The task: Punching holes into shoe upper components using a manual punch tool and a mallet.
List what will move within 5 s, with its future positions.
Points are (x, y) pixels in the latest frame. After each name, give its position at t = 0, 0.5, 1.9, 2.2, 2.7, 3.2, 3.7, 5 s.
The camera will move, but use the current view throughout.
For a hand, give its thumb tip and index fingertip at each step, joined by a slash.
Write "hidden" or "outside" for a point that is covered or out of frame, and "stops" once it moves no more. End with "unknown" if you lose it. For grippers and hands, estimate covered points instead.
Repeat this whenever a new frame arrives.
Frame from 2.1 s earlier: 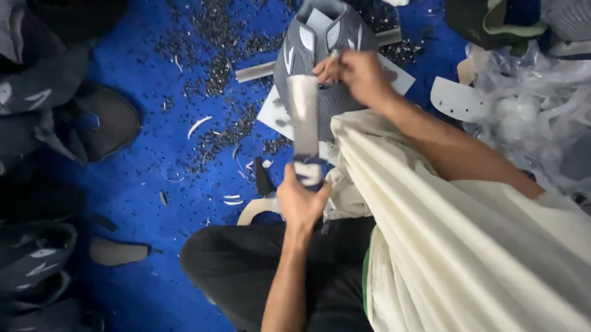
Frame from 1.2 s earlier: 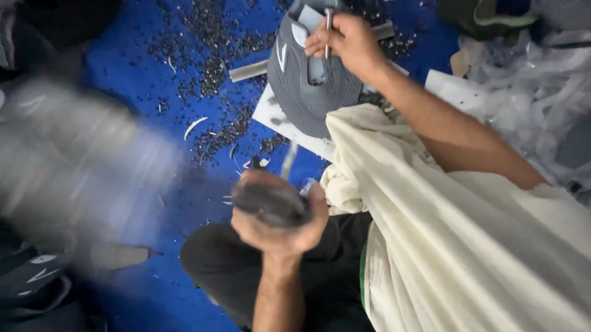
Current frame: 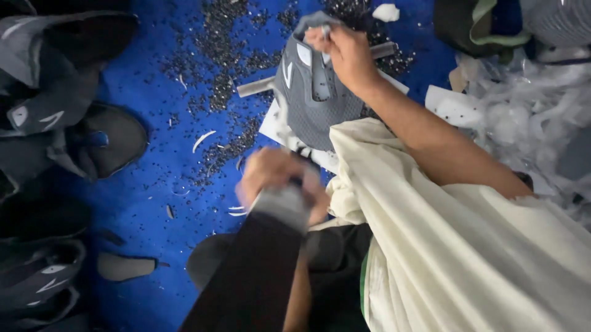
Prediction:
flat metal bar mallet with cloth-wrapped handle: (268, 235) (254, 178) (273, 217) (258, 165) (280, 156) (296, 178) (319, 232) (319, 232)
slim steel hole punch: (326, 41) (302, 75) (305, 67) (315, 36) (316, 23) (333, 18) (506, 29) outside
grey shoe upper with white markings: (320, 83) (320, 83) (320, 83) (320, 83) (320, 83) (320, 83) (349, 62) hidden
black shoe upper with green trim: (478, 26) (478, 26) (478, 26) (478, 26) (478, 26) (478, 26) (478, 26) outside
left hand: (313, 170)/(280, 166) (309, 200)/(275, 195) (314, 172)/(286, 161) (314, 175)/(283, 174) (317, 172)/(284, 170) (321, 198)/(299, 189) (309, 83)/(283, 73) (271, 46)/(287, 22)
right hand: (320, 38)/(316, 37) (299, 72)/(296, 77) (302, 72)/(293, 66) (308, 27)/(304, 35) (310, 14)/(308, 20) (335, 13)/(328, 20) (488, 29)/(492, 10) outside

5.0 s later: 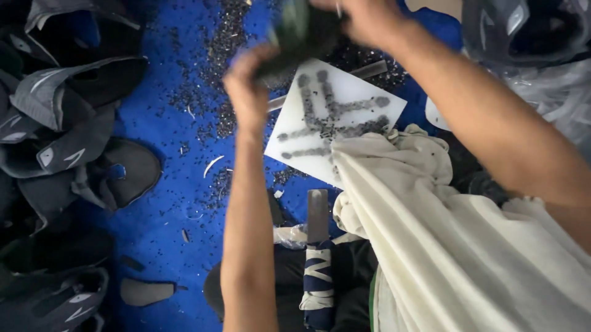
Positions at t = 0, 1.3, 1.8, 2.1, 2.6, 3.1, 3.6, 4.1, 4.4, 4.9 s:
flat metal bar mallet with cloth-wrapped handle: (318, 254) (309, 248) (266, 274) (280, 188) (287, 217) (207, 299) (280, 185) (299, 141) (274, 188) (294, 153)
slim steel hole punch: (339, 9) (317, 97) (317, 119) (323, 66) (314, 110) (315, 79) (317, 65) (316, 57) (315, 53) (305, 79)
black shoe upper with green trim: (300, 37) (305, 111) stops
left hand: (261, 80)/(273, 59) (326, 270)/(296, 243) (315, 227)/(291, 215) (314, 204)/(294, 198) (318, 202)/(299, 194) (293, 248)/(246, 237) (311, 196)/(292, 193) (316, 180)/(291, 170) (312, 203)/(290, 198) (321, 175)/(296, 163)
right hand: (344, 29)/(327, 16) (311, 99)/(308, 101) (317, 121)/(301, 114) (316, 67)/(311, 73) (316, 108)/(306, 105) (308, 82)/(305, 83) (311, 63)/(310, 69) (303, 81)/(297, 79) (310, 44)/(308, 48) (304, 74)/(297, 70)

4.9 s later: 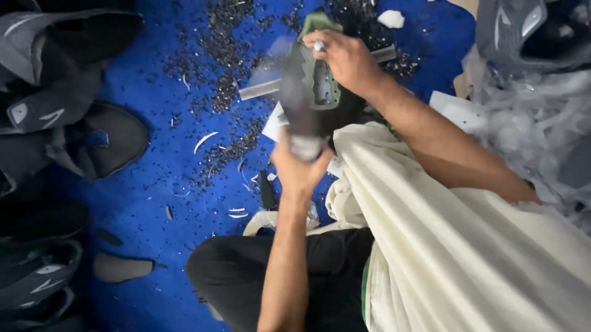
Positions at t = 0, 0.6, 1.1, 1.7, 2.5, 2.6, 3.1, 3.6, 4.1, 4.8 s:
flat metal bar mallet with cloth-wrapped handle: (303, 124) (206, 305) (272, 157) (259, 163) (206, 311) (236, 276) (216, 170) (290, 174) (309, 220) (309, 220)
slim steel hole punch: (319, 47) (303, 57) (312, 45) (307, 39) (310, 32) (307, 27) (309, 20) (336, 23) (503, 31) (362, 84)
black shoe upper with green trim: (326, 81) (326, 81) (326, 81) (326, 81) (326, 81) (326, 81) (326, 81) (326, 81) (335, 49) hidden
grey shoe upper with white markings: (536, 32) (536, 32) (536, 32) (536, 32) (536, 32) (536, 32) (536, 32) (536, 32) (536, 32) (295, 107)
left hand: (328, 152)/(302, 137) (301, 242)/(256, 235) (306, 180)/(283, 175) (303, 184)/(274, 179) (302, 219)/(264, 219) (295, 186)/(273, 186) (295, 193)/(261, 185) (314, 191)/(294, 181) (300, 67)/(272, 56) (252, 102)/(230, 89)
right hand: (318, 41)/(311, 35) (297, 61)/(295, 65) (302, 54)/(300, 57) (302, 34)/(298, 40) (304, 24)/(302, 29) (303, 35)/(298, 36) (303, 8)/(302, 12) (333, 19)/(329, 20) (487, 33)/(488, 17) (358, 89)/(347, 70)

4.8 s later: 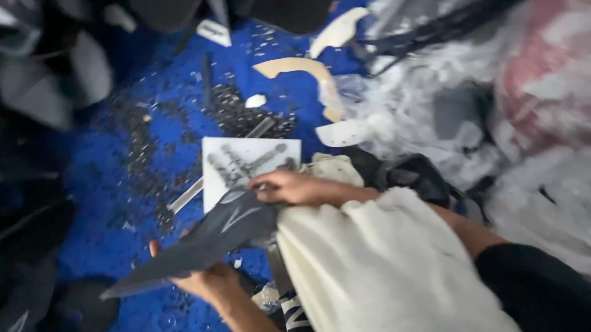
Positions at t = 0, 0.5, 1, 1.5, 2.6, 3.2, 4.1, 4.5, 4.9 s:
flat metal bar mallet with cloth-wrapped handle: (288, 295) (288, 295) (288, 295) (288, 295) (288, 295) (288, 295) outside (236, 265) (242, 331)
slim steel hole punch: (263, 187) (267, 171) (271, 156) (274, 144) hidden (251, 165) (242, 190) (232, 157) (242, 188)
grey shoe upper with white markings: (211, 240) (238, 228) (196, 151) (231, 167) (226, 185) (218, 202) stops
long narrow metal strip: (222, 166) (222, 166) (222, 166) (228, 181) (220, 191) stops
left hand: (188, 249)/(169, 247) (227, 254)/(224, 243) (182, 190)/(181, 170) (223, 217)/(181, 217) (232, 215)/(235, 193) (266, 259)/(258, 237) outside/(219, 327) (266, 269)/(249, 274) (269, 270)/(244, 271)
right hand: (259, 194)/(250, 183) (264, 213)/(235, 193) unknown

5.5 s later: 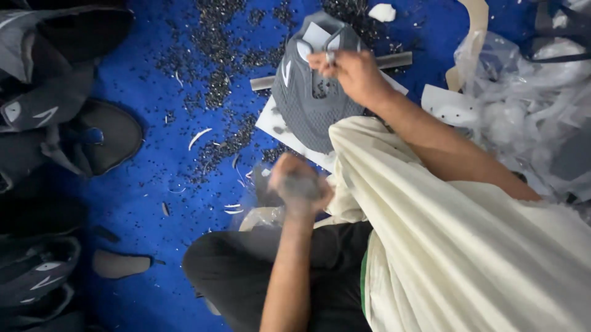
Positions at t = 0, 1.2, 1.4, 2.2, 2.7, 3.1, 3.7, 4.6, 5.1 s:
flat metal bar mallet with cloth-wrapped handle: (288, 198) (272, 210) (301, 142) (295, 146) (287, 162) (244, 273) (260, 239) (285, 178) (307, 225)
slim steel hole punch: (330, 59) (330, 36) (341, 17) (315, 57) (300, 80) (302, 47) (302, 44) (353, 0) (439, 8)
grey shoe upper with white markings: (320, 81) (320, 81) (320, 81) (320, 81) (320, 81) (320, 81) (320, 81) (320, 81) (345, 33)
left hand: (332, 178)/(299, 164) (326, 160)/(289, 142) (321, 157)/(303, 153) (308, 172)/(291, 172) (310, 169)/(288, 162) (303, 202)/(260, 191) (308, 166)/(280, 163) (310, 201)/(293, 190) (302, 31)/(278, 26)
right hand: (325, 64)/(320, 64) (327, 32)/(318, 28) (340, 10)/(332, 11) (297, 91)/(289, 82) (300, 76)/(293, 74) (295, 48)/(294, 51) (297, 46)/(296, 47) (341, 7)/(335, 12) (420, 7)/outside

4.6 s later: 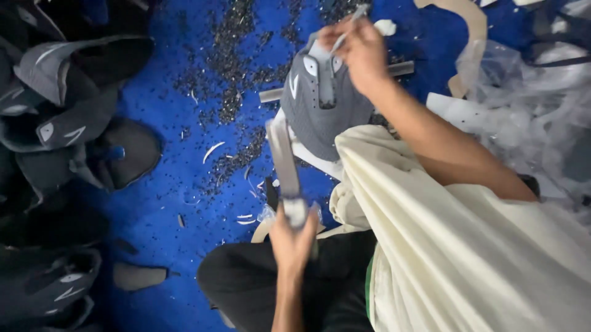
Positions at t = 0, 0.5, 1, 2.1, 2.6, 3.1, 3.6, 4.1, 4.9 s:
flat metal bar mallet with cloth-wrapped handle: (291, 192) (313, 238) (313, 238) (313, 238) (313, 238) (310, 229) (255, 193) (297, 165) (245, 251)
slim steel hole punch: (348, 30) (429, 33) hidden hidden hidden (335, 74) (320, 87) (334, 59) (327, 61)
grey shoe upper with white markings: (326, 97) (335, 64) hidden hidden hidden hidden hidden hidden hidden
grey shoe upper with white markings: hidden hidden hidden (300, 10) (314, 85) (315, 90) stops
left hand: (314, 213)/(298, 204) (304, 58)/(282, 54) (284, 176)/(279, 167) (267, 31)/(270, 8) (316, 153)/(322, 123) (326, 239)/(297, 215) (310, 242)/(256, 202) (322, 186)/(301, 179) (309, 196)/(276, 194)
right hand: (338, 36)/(333, 40) (411, 32)/(407, 22) unknown

